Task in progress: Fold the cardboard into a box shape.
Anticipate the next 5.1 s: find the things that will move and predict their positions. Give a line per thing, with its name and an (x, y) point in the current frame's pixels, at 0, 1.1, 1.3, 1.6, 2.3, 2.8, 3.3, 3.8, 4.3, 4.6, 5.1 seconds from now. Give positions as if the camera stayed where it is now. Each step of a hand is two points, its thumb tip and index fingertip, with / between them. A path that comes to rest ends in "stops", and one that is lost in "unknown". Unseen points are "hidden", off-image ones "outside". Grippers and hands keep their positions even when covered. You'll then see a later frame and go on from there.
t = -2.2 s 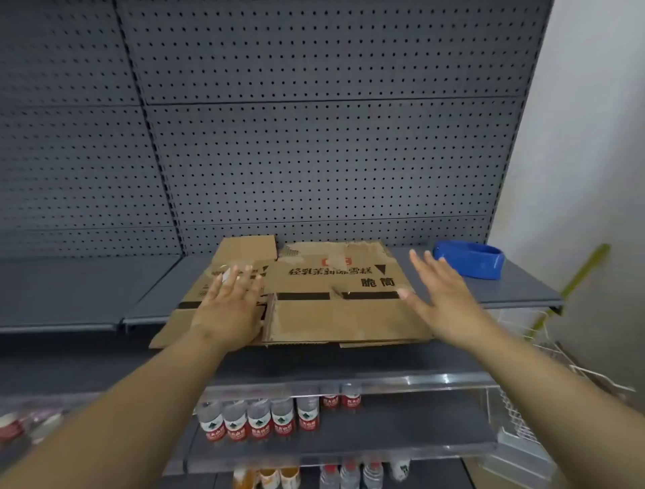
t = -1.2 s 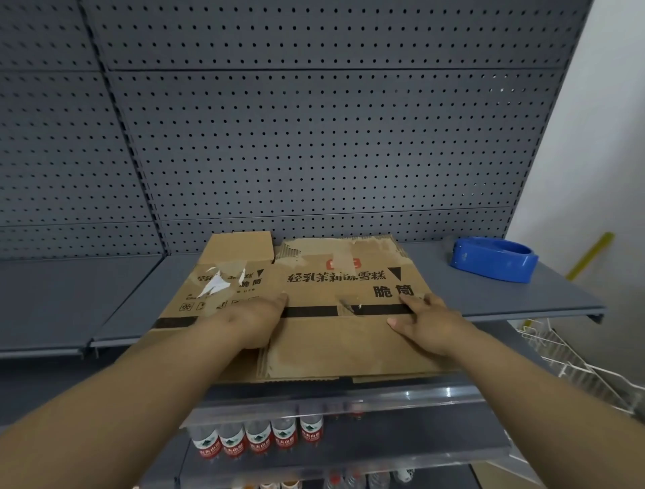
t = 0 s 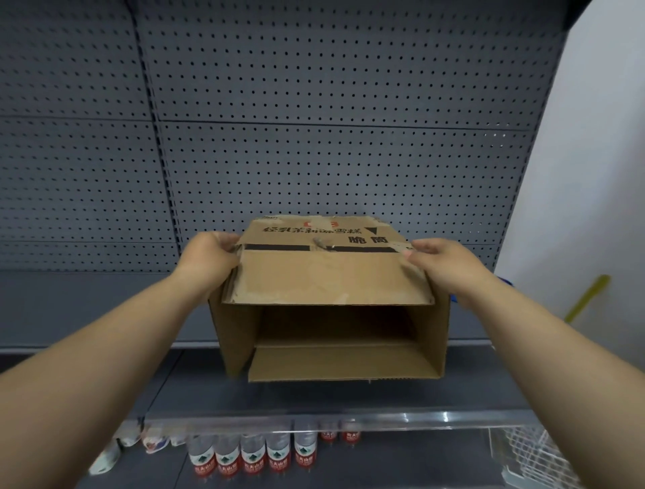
brown cardboard box: (331, 294) (354, 287) (355, 283) (355, 276) (347, 289) (343, 278) (347, 280) (345, 284) (336, 282) (335, 283) (332, 279)
left hand: (238, 254)/(241, 235) (266, 261)/(285, 253) (278, 253)/(292, 230) (285, 244)/(287, 214) (285, 267)/(228, 222) (278, 252)/(257, 213) (262, 309)/(292, 252) (291, 287)/(276, 247) (312, 281)/(314, 238) (309, 283)/(310, 240) (317, 289)/(312, 241)
right hand: (404, 248)/(407, 237) (442, 210)/(461, 205) (444, 210)/(460, 210) (433, 241)/(431, 225) (409, 278)/(428, 239) (413, 277)/(457, 228) (422, 320)/(424, 249) (409, 294)/(426, 241) (359, 341)/(361, 266) (377, 386)/(362, 301) (359, 310)/(375, 240)

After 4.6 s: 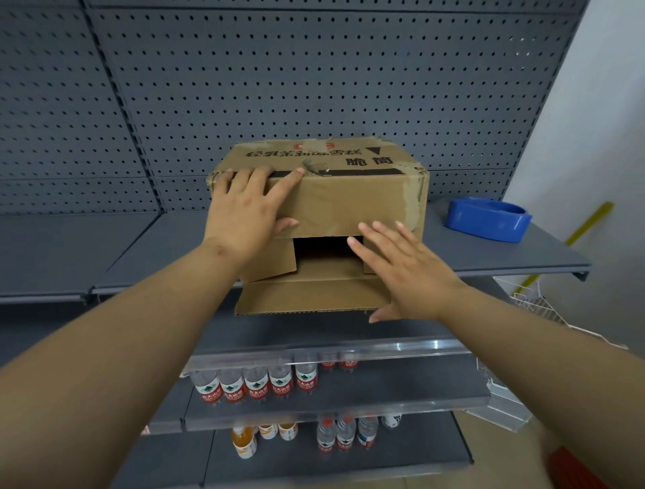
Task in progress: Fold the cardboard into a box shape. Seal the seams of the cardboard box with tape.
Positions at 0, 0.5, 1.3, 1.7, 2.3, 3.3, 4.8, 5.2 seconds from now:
brown cardboard box: (322, 217) (319, 211) (308, 202) (305, 201) (340, 201) (344, 207) (336, 204) (336, 204)
blue tape dispenser: (489, 219) (489, 219) (489, 219) (489, 219) (507, 208) (495, 66) (362, 247) (353, 247)
left hand: (293, 218)/(291, 166) (302, 225)/(294, 166) (363, 252)/(356, 166) (373, 253)/(374, 168) (388, 247)/(396, 164) (345, 233)/(376, 173) (274, 238)/(284, 194) (278, 214)/(282, 216)
right hand: (370, 324)/(354, 236) (351, 247)/(370, 162) (395, 249)/(403, 164) (431, 181)/(439, 145) (477, 223)/(483, 192) (451, 83)/(488, 19) (347, 270)/(353, 213) (337, 260)/(340, 199)

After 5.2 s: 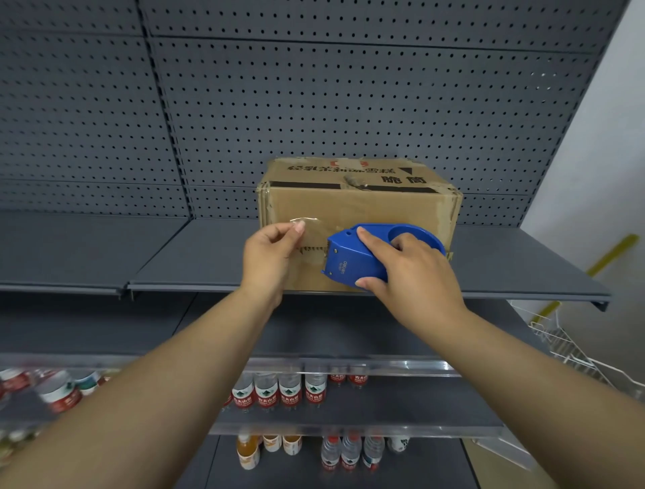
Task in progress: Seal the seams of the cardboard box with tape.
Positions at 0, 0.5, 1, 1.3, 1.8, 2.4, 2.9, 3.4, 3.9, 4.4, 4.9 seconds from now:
blue tape dispenser: (378, 255) (354, 253) (345, 251) (339, 249) (331, 247) (324, 244) (328, 246) (322, 246) (330, 251) (352, 246) (406, 249)
left hand: (302, 224)/(306, 226) (280, 234)/(280, 234) (270, 239)/(273, 237) (267, 239)/(270, 236) (261, 234)/(265, 235) (260, 232)/(259, 237) (261, 229)/(276, 245) (272, 221)/(272, 210) (278, 221)/(282, 213) (275, 218)/(273, 209) (275, 219)/(271, 209)
right hand: (356, 270)/(362, 213) (331, 266)/(335, 210) (320, 261)/(323, 206) (314, 259)/(318, 205) (305, 257)/(308, 206) (298, 254)/(306, 206) (300, 257)/(310, 210) (294, 260)/(304, 208) (329, 281)/(303, 221) (344, 278)/(328, 212) (392, 278)/(380, 214)

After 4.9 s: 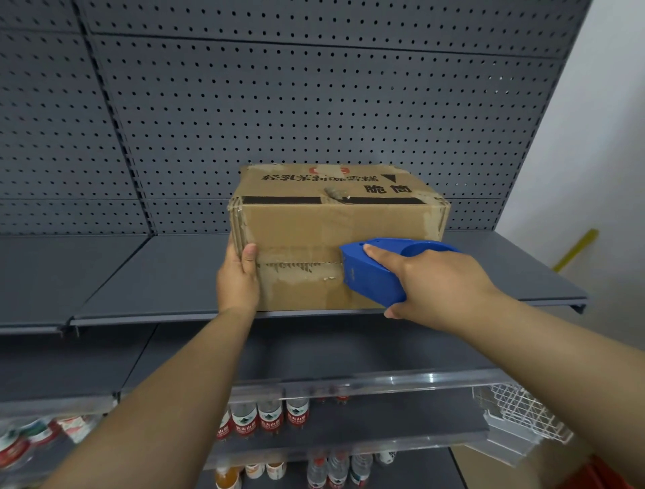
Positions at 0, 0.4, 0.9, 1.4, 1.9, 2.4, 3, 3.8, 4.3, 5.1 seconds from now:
blue tape dispenser: (393, 269) (394, 271) (393, 273) (402, 272) (455, 267) (466, 266) (463, 270) (525, 272) (508, 268) (488, 244)
left hand: (248, 239)/(243, 227) (246, 235)/(246, 228) (338, 257)/(344, 222) (340, 256)/(349, 224) (332, 251)/(342, 218) (338, 250)/(347, 216) (396, 270)/(406, 234) (395, 264)/(410, 231) (398, 267)/(411, 233) (399, 269)/(411, 234)
right hand: (379, 301)/(363, 231) (375, 298)/(364, 230) (375, 304)/(363, 235) (388, 304)/(372, 237) (444, 300)/(434, 228) (447, 293)/(440, 226) (444, 298)/(437, 232) (515, 300)/(508, 232) (490, 289)/(482, 230) (470, 271)/(468, 218)

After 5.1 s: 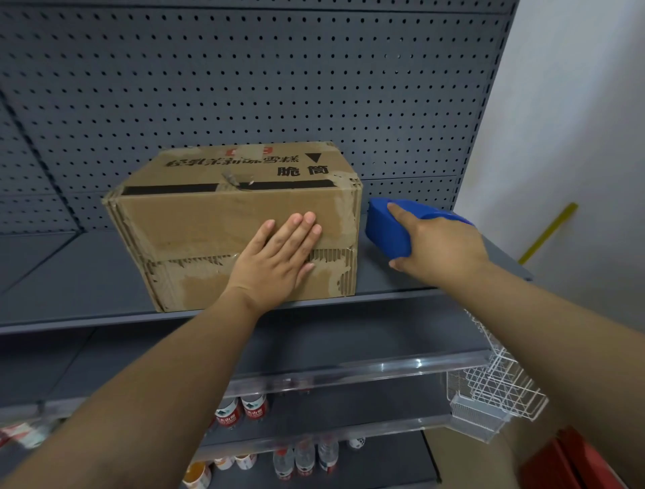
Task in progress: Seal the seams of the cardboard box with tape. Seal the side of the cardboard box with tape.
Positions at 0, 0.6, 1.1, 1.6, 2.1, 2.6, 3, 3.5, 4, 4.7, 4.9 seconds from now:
blue tape dispenser: (408, 228) (408, 189) (363, 104) outside hidden hidden hidden (423, 398) (370, 289) (369, 278) (368, 277)
left hand: (313, 259)/(317, 221) (320, 262)/(336, 229) (272, 95)/(279, 78) outside unknown
right hand: (391, 258)/(387, 200) (393, 216)/(412, 149) (338, 143)/(405, 27) (126, 22)/outside unknown

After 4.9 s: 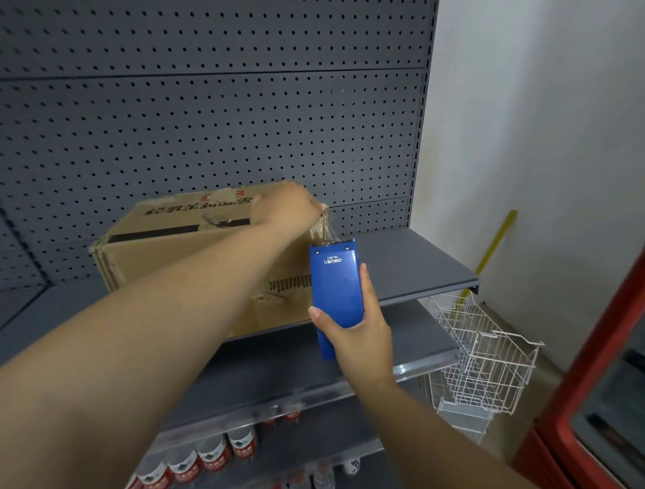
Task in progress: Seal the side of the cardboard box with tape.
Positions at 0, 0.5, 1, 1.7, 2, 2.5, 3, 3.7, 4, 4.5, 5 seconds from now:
brown cardboard box: (220, 262) (218, 261) (219, 273) (238, 212) (230, 204) (221, 197) (216, 205) (222, 205) (217, 199) (219, 199) (225, 205)
blue tape dispenser: (337, 291) (337, 293) (344, 294) (363, 186) (363, 170) (353, 171) (373, 213) (365, 222) (362, 220) (376, 260) (380, 271)
left hand: (320, 198)/(307, 210) (321, 210)/(334, 219) (329, 218)/(330, 224) (328, 132)/(340, 133) (308, 129)/(325, 137) (321, 122)/(310, 134) (322, 123)/(312, 138) (335, 161)/(329, 163) (337, 152)/(312, 162) (339, 157)/(313, 162) (339, 180)/(356, 187)
right hand: (313, 310)/(364, 261) (312, 310)/(364, 260) (317, 301)/(362, 251) (342, 169)/(340, 156) (344, 141)/(340, 139) (337, 140)/(328, 134) (361, 186)/(351, 173) (349, 193)/(342, 183) (347, 193)/(339, 178) (364, 234)/(356, 212) (369, 244)/(361, 225)

